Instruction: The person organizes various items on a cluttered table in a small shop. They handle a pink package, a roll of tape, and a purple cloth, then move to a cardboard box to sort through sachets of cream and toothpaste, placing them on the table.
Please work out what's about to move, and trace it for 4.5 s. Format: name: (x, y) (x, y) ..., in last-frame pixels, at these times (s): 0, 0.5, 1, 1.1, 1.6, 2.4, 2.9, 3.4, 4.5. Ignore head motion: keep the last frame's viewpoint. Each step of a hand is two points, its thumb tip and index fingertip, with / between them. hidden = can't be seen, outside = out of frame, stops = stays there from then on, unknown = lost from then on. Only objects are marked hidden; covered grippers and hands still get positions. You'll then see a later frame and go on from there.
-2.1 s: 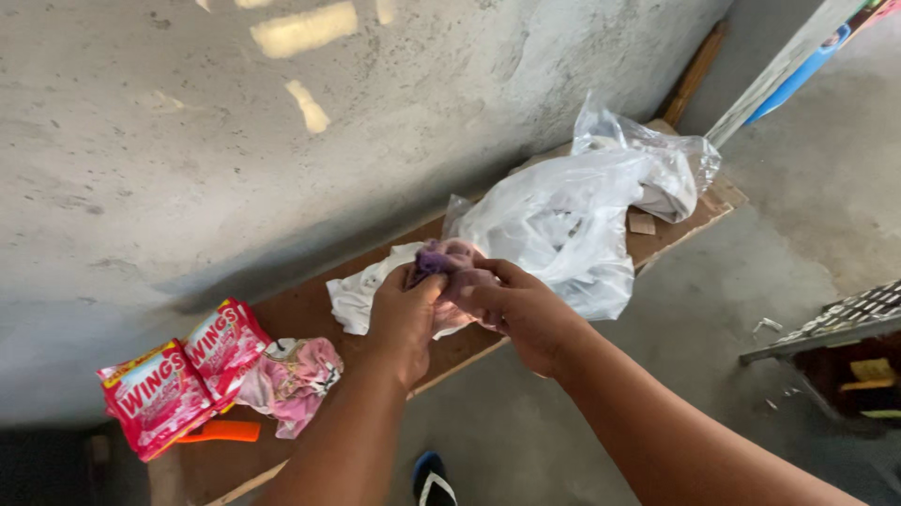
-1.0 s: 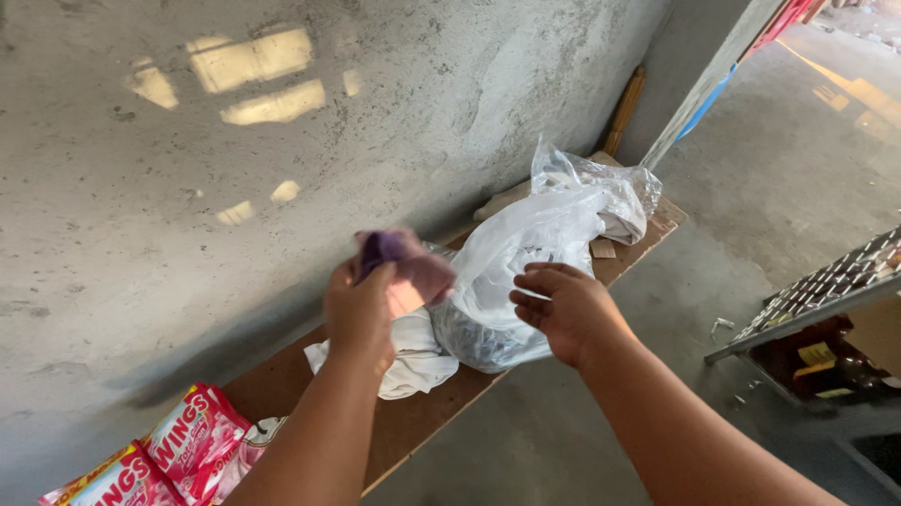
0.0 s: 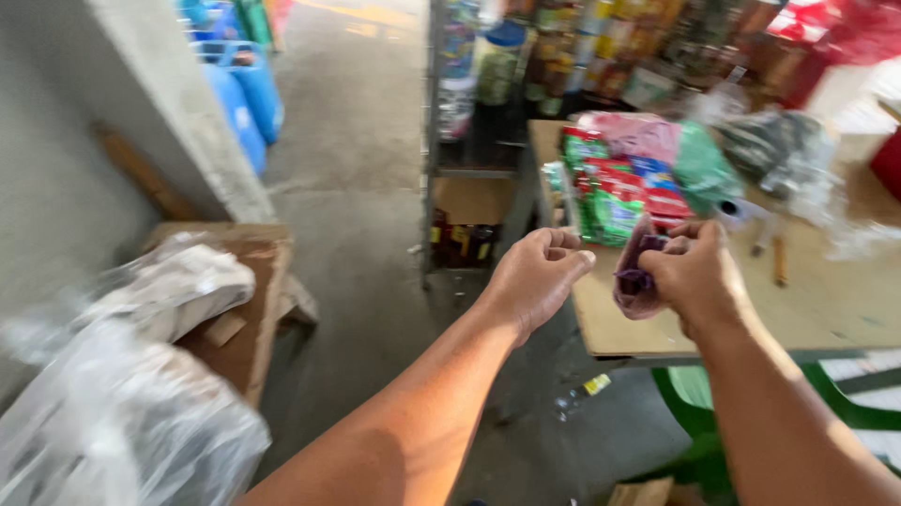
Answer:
purple and pink cloth: (641, 270) (699, 313) (676, 297) stops
yellow and clear plastic wrapper: (588, 389) (588, 389) (588, 389) (588, 389) (588, 389) (588, 389) (588, 389) (588, 389) (705, 485)
left hand: (590, 256)/(578, 246) (587, 248)/(584, 249) (567, 244)/(574, 255) (581, 246)/(587, 255) (694, 322)/(701, 327) (684, 434)/(681, 445) (675, 471)/(660, 446) (663, 441)/(652, 412) (757, 481)/(759, 471)
right hand: (644, 254)/(676, 231) (605, 244)/(642, 221) (578, 242)/(598, 229) (588, 248)/(605, 238) (723, 326)/(716, 330) (715, 425)/(706, 423) (694, 473)/(694, 475) (688, 454)/(689, 455) (740, 463)/(727, 457)

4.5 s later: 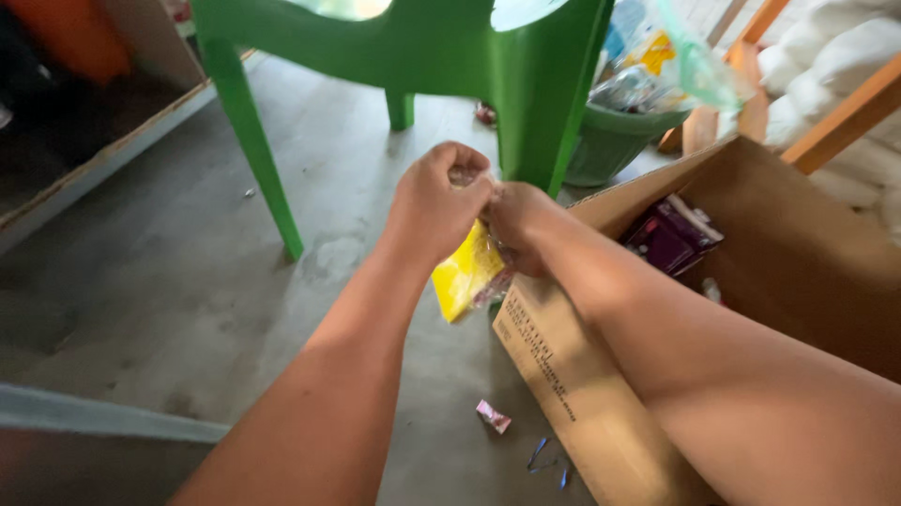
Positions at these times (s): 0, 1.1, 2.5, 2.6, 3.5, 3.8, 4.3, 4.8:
yellow and clear plastic wrapper: (469, 268) (638, 55) outside outside hidden hidden hidden hidden
left hand: (493, 182)/(484, 169) (687, 122)/(630, 74) (677, 134)/(645, 127) (685, 123)/(652, 118) unknown
right hand: (465, 191)/(450, 203) (679, 66)/(668, 62) (703, 111)/(695, 117) (686, 122)/(663, 149) unknown

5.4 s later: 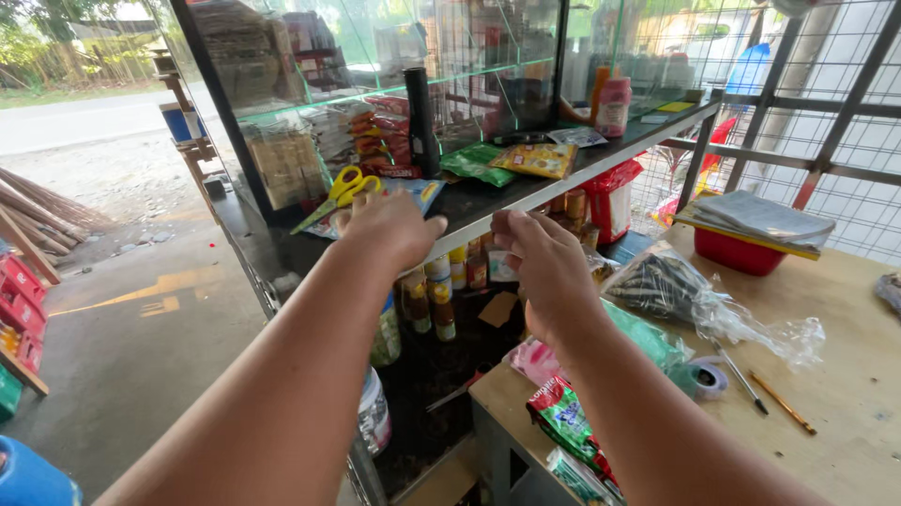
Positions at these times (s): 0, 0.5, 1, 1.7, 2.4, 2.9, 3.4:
yellow-handled scissors: (342, 193) (368, 209) (353, 213) (306, 226) (267, 235) stops
left hand: (447, 220)/(404, 195) (387, 224)/(354, 208) (350, 227)/(327, 208) (373, 225)/(355, 187) (381, 210)/(373, 209) (419, 189)/(409, 199) (404, 184)/(395, 204)
right hand: (520, 216)/(499, 217) (474, 190)/(477, 188) (445, 195)/(449, 196) (430, 189)/(437, 188) (396, 193)/(398, 204) (421, 168)/(421, 188) (440, 238)/(436, 221)

